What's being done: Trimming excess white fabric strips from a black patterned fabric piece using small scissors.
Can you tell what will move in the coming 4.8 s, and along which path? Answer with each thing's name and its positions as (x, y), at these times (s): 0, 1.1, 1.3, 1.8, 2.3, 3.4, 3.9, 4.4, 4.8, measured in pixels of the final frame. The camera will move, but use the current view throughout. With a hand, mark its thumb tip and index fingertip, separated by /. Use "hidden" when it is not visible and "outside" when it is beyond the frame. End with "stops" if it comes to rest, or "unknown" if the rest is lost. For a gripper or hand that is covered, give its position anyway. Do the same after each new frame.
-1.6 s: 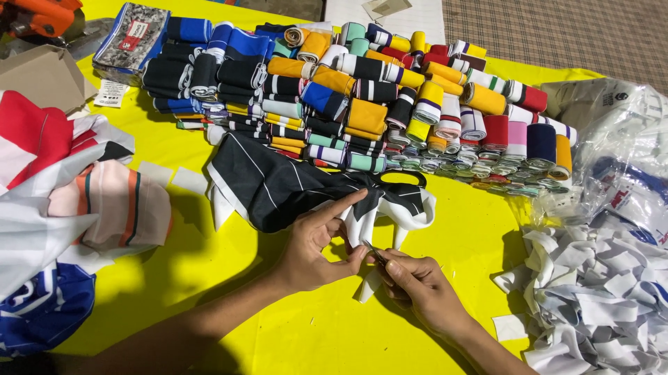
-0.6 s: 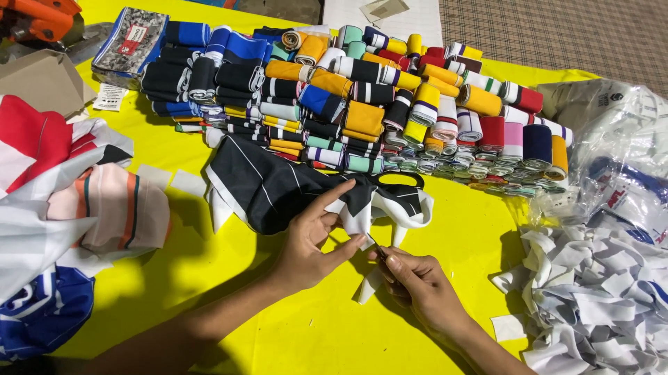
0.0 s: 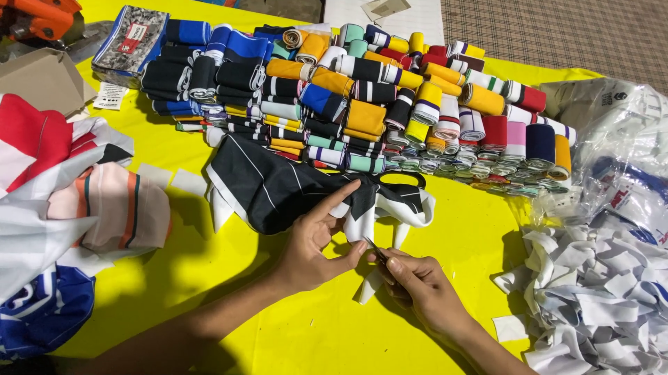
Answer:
right hand: (389, 260)/(363, 265) (386, 262)/(361, 258) (385, 263)/(360, 257) (387, 262)/(361, 259) (389, 262)/(366, 257) (388, 261)/(386, 291) (387, 265)/(362, 255) stops

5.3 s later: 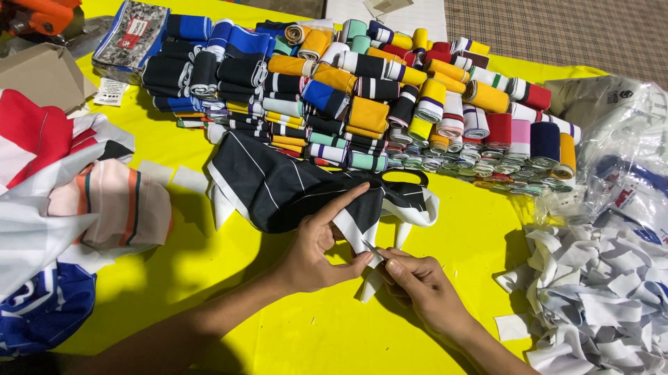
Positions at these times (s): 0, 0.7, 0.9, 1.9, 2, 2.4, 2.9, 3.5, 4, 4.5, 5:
small black thread snips: (382, 258) (381, 258) (381, 258) (383, 257) (383, 257) (382, 257) (383, 257) (382, 257) (381, 258) (386, 245) (385, 248)
left hand: (372, 259)/(368, 186) (374, 261)/(369, 185) (374, 261)/(369, 185) (375, 263)/(368, 182) (375, 261)/(369, 183) (376, 260)/(369, 182) (377, 261)/(370, 183) (375, 263)/(372, 185) (375, 264)/(373, 187) (360, 224)/(350, 187) (360, 226)/(362, 207)
right hand: (387, 264)/(362, 262) (387, 263)/(362, 263) (386, 264)/(362, 262) (389, 262)/(371, 278) (388, 261)/(368, 273) (387, 263)/(365, 271) (387, 262)/(364, 261) (387, 262)/(366, 255) (385, 262)/(365, 257) (395, 253)/(371, 250) (394, 252)/(367, 257)

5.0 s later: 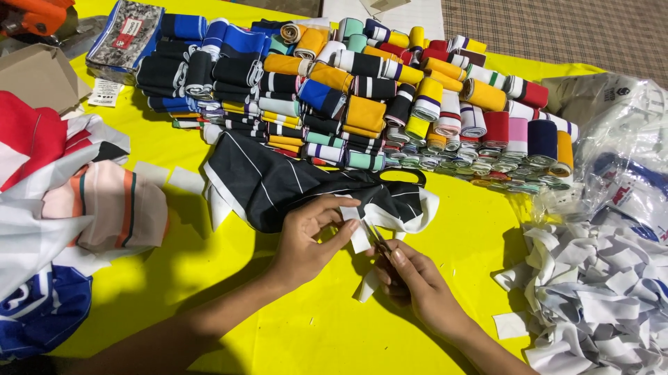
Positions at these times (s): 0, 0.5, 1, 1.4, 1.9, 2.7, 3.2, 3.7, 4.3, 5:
small black thread snips: (383, 247) (384, 266) (387, 277) stops
left hand: (358, 226)/(360, 207) (362, 235)/(361, 194) (370, 252)/(371, 201) (378, 262)/(373, 206) (377, 265)/(372, 208) stops
right hand: (393, 251)/(365, 257) (390, 259)/(364, 278) (390, 264)/(383, 299) (389, 267)/(381, 301) (389, 270)/(383, 304) (389, 270)/(383, 309) (389, 268)/(380, 319) stops

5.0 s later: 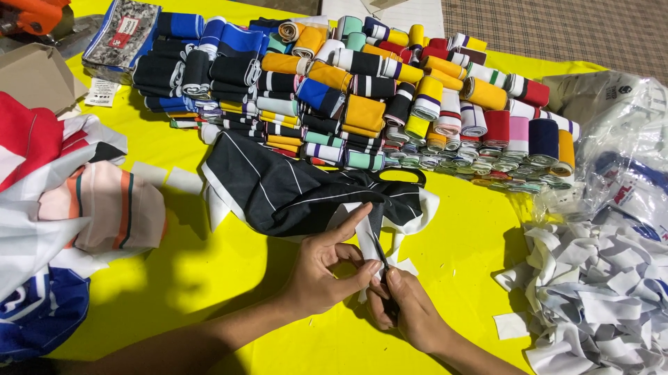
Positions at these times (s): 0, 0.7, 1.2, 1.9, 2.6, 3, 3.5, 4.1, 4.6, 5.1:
left hand: (379, 269)/(373, 205) (380, 274)/(375, 208) (382, 276)/(377, 209) (380, 274)/(373, 207) (380, 273)/(374, 208) (380, 276)/(375, 209) (381, 280)/(377, 210) stops

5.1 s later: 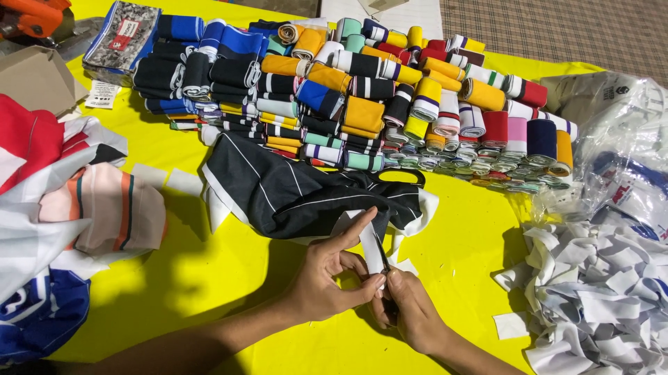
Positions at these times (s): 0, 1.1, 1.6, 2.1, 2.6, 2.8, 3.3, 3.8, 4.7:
black patterned fabric piece with white edges: (305, 195) (306, 196) (306, 196) (306, 196) (306, 193) (305, 192) (307, 192) (313, 184) (309, 177)
small black thread snips: (387, 278) (390, 277) (389, 276) (389, 277) (386, 264) (411, 274) (436, 234) (484, 213) (461, 214)
left hand: (383, 284)/(377, 212) (387, 293)/(384, 220) (386, 294)/(384, 218) (386, 294)/(385, 218) (360, 233)/(355, 191) (361, 237)/(348, 189) (369, 228)/(379, 203) (381, 232)/(381, 192) (355, 215)/(341, 214)
right hand: (389, 273)/(378, 321) (393, 271)/(378, 315) (393, 270)/(377, 313) (390, 272)/(378, 305) (393, 267)/(393, 304) (415, 272)/(407, 284) (389, 242)/(398, 246) (438, 198)/(453, 228) (427, 204)/(438, 230)

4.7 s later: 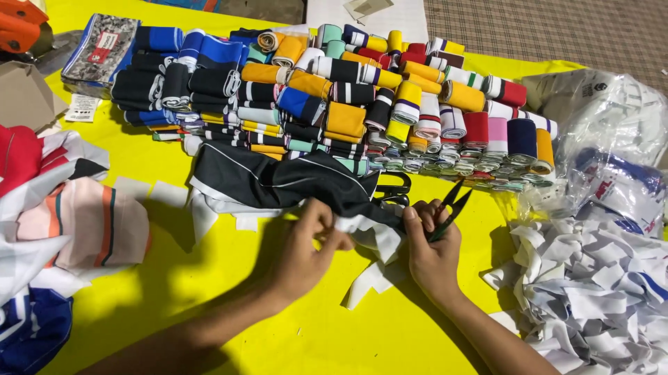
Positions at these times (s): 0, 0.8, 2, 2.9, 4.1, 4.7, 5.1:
small black thread snips: (446, 217) (427, 213) (411, 223) (412, 230) (370, 249) stops
left hand: (339, 222)/(325, 221) (359, 250)/(358, 206) (355, 232)/(342, 200) (368, 236)/(362, 203) (347, 223)/(347, 194) (356, 236)/(352, 190) (353, 234)/(347, 188)
right hand: (412, 208)/(423, 234) (391, 215)/(409, 237) (378, 226)/(399, 241) (367, 241)/(405, 254) (371, 245)/(385, 280) (369, 245)/(377, 277) (371, 245)/(373, 275)

